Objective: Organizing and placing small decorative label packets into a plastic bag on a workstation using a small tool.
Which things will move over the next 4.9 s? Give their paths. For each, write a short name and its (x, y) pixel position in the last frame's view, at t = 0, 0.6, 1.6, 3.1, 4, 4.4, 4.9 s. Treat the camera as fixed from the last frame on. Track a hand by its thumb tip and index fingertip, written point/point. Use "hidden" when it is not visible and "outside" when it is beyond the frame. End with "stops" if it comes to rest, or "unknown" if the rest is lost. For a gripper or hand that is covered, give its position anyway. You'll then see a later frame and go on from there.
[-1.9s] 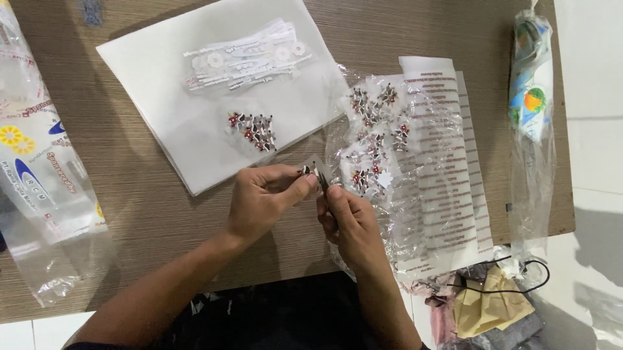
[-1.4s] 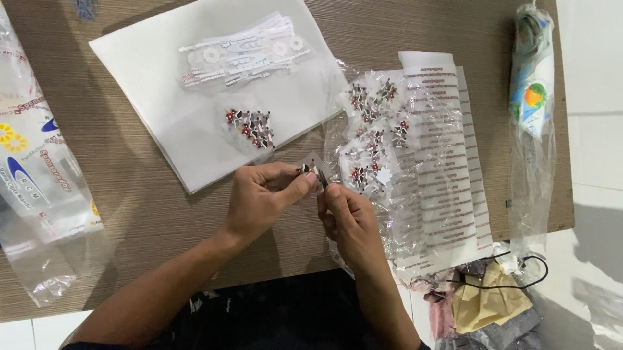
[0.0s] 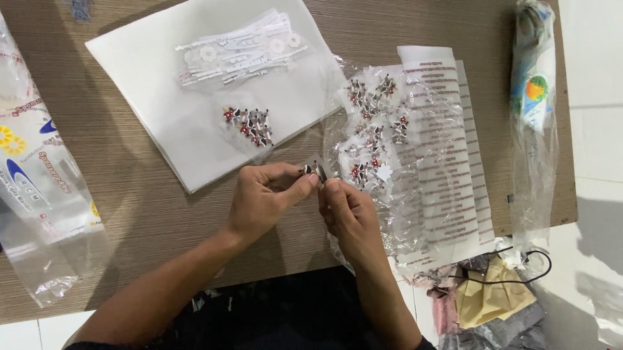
small black thread snips: (323, 178) (323, 174) (322, 175) (385, 172) (380, 177) (377, 184) (352, 181)
clear label with red and black emblem: (309, 169) (310, 170) (313, 174) (304, 164) (261, 134) stops
clear label with red and black emblem: hidden hidden hidden hidden (358, 159) (356, 167) (336, 177)
left hand: (316, 176)/(316, 173) (318, 178)/(319, 176) (314, 176)/(315, 172) (294, 170)/(301, 162) (315, 179)/(315, 151) (343, 216)/(343, 179) (337, 202)/(340, 196)
right hand: (334, 176)/(322, 210) (332, 173)/(321, 208) (331, 173)/(323, 210) (378, 168)/(365, 187) (350, 172)/(371, 149) (359, 177)/(350, 157) (354, 183)/(327, 189)

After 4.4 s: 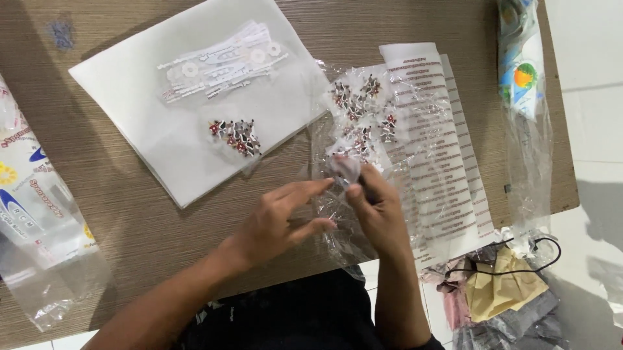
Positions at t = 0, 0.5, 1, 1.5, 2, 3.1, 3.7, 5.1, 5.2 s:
small black thread snips: (366, 187) (339, 186) (386, 179) (371, 185) (348, 187) (308, 182) stops
clear label with red and black emblem: (344, 171) (322, 183) (321, 185) (324, 199) (302, 185) (285, 171) (287, 172) stops
left hand: (333, 221)/(332, 184) (325, 208)/(328, 202) (310, 190)/(312, 182) (316, 206)/(316, 192) (309, 195)/(307, 181) (294, 180)/(287, 172) (295, 178)/(292, 173) (297, 182)/(297, 184) (298, 182)/(297, 184)
right hand: (346, 181)/(338, 162) (341, 188)/(316, 195) (362, 172)/(380, 155) (336, 183)/(335, 174) (319, 187)/(320, 191) (321, 182)/(309, 214) (319, 182)/(310, 217) stops

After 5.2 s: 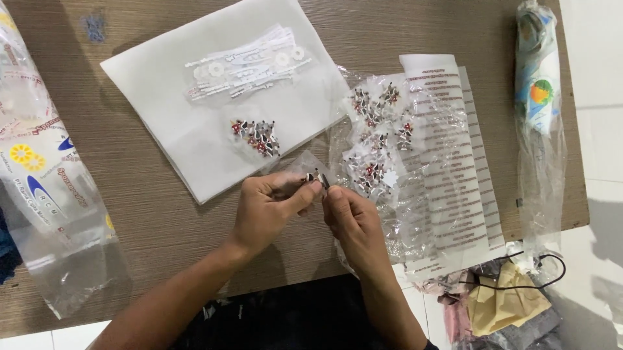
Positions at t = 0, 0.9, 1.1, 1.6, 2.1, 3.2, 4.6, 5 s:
small black thread snips: (325, 184) (327, 184) (327, 185) (329, 187) (331, 192) (330, 190) (331, 226) (401, 185)
clear label with red and black emblem: (309, 177) (313, 182) (313, 183) (315, 185) (315, 184) (315, 187) (282, 157) hidden
left hand: (318, 184)/(316, 186) (320, 184)/(321, 182) (320, 185)/(321, 181) (321, 189)/(321, 183) (321, 190)/(321, 184) (323, 194)/(323, 189) (284, 165)/(277, 138) (280, 145)/(261, 114)
right hand: (334, 184)/(325, 221) (336, 183)/(328, 222) (337, 184)/(330, 220) (339, 185)/(332, 222) (341, 189)/(333, 224) (338, 189)/(331, 225) (311, 240)/(321, 236) (376, 187)/(389, 169)

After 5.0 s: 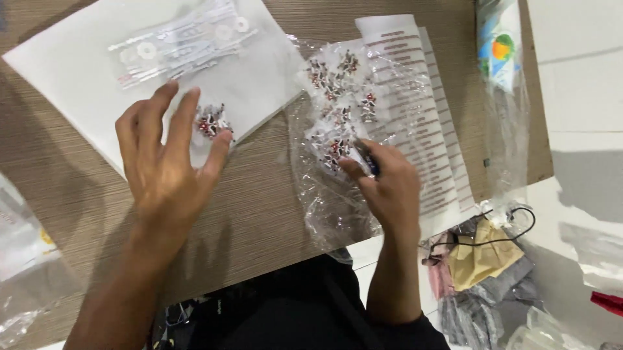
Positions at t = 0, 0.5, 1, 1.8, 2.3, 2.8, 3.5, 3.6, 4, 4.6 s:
small black thread snips: (367, 158) (354, 156) (322, 189) (300, 185) (289, 171) stops
clear label with red and black emblem: hidden (334, 149) (299, 177) (261, 154) (261, 158) (263, 157) (265, 159) stops
left hand: (228, 129)/(198, 96) (320, 239)/(323, 204) (296, 188)/(298, 166) (274, 162)/(273, 158) (277, 165)/(278, 164) (275, 166)/(276, 163) (278, 167)/(278, 162) (278, 167)/(279, 162) (280, 168)/(282, 163) (282, 172)/(283, 170)
right hand: (341, 164)/(354, 143) (327, 157)/(342, 134) (292, 192)/(305, 151) (303, 174)/(292, 200) (297, 172)/(291, 202) (297, 170)/(296, 205) stops

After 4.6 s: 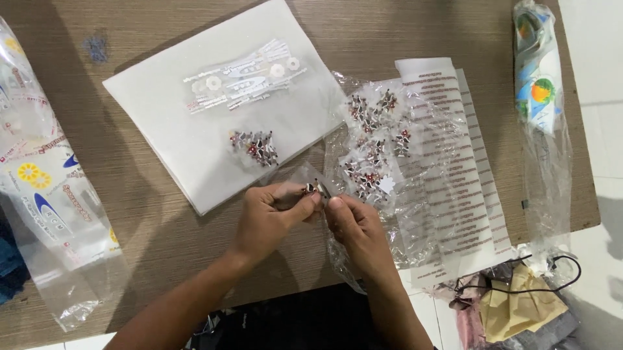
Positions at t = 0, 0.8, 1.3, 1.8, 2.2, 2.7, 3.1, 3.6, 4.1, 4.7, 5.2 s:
small black thread snips: (326, 193) (327, 194) (329, 194) (332, 198) (332, 195) (332, 200) (334, 199) (333, 201) (333, 201) (334, 200) (347, 197)
clear label with red and black emblem: (310, 187) (310, 189) (313, 191) (310, 189) (316, 195) (319, 199) (322, 204) (321, 204) (325, 205) (325, 209) (327, 210)
left hand: (321, 198)/(321, 196) (324, 198)/(324, 195) (325, 201)/(324, 197) (323, 197)/(322, 194) (330, 206)/(329, 200) (330, 208)/(329, 206) (323, 203)/(326, 197) (323, 206)/(326, 199) (324, 209)/(326, 202) stops
right hand: (333, 197)/(332, 228) (335, 195)/(334, 230) (334, 194)/(334, 229) (339, 200)/(337, 235) (340, 195)/(335, 231) (340, 202)/(334, 234) (341, 200)/(338, 237) (340, 201)/(341, 236) (339, 202)/(340, 236) (340, 200)/(341, 234) (352, 198)/(350, 227)

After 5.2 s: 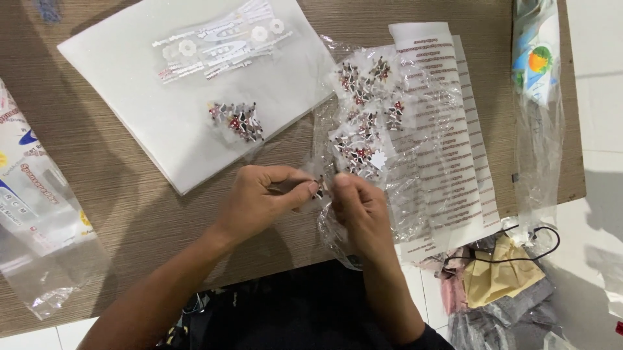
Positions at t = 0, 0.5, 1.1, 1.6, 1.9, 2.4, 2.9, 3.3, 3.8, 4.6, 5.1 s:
small black thread snips: (337, 172) (380, 173) (404, 182) (341, 206) (365, 181) (359, 173) (341, 180) (324, 175) stops
clear label with red and black emblem: (316, 187) (259, 141) (256, 139) stops
clear label with red and black emblem: hidden hidden (377, 166) (315, 174) (320, 182) (311, 166) (302, 163) (304, 164) (303, 165) (305, 165) (307, 168)
left hand: (313, 189)/(317, 181) (251, 143)/(236, 117) (287, 154)/(287, 134) (318, 171)/(324, 156) (321, 186)/(329, 171) (314, 178)/(314, 163) (308, 171)/(308, 164) (309, 174)/(309, 166) (309, 175)/(308, 169) (312, 176)/(310, 170) (314, 179)/(313, 175)
right hand: (342, 174)/(341, 204) (349, 178)/(386, 153) (386, 165)/(391, 163) (327, 192)/(328, 186) (325, 170)/(326, 171) (325, 172)/(327, 171) (348, 172)/(327, 192) (333, 176)/(322, 203) (332, 175)/(324, 205) stops

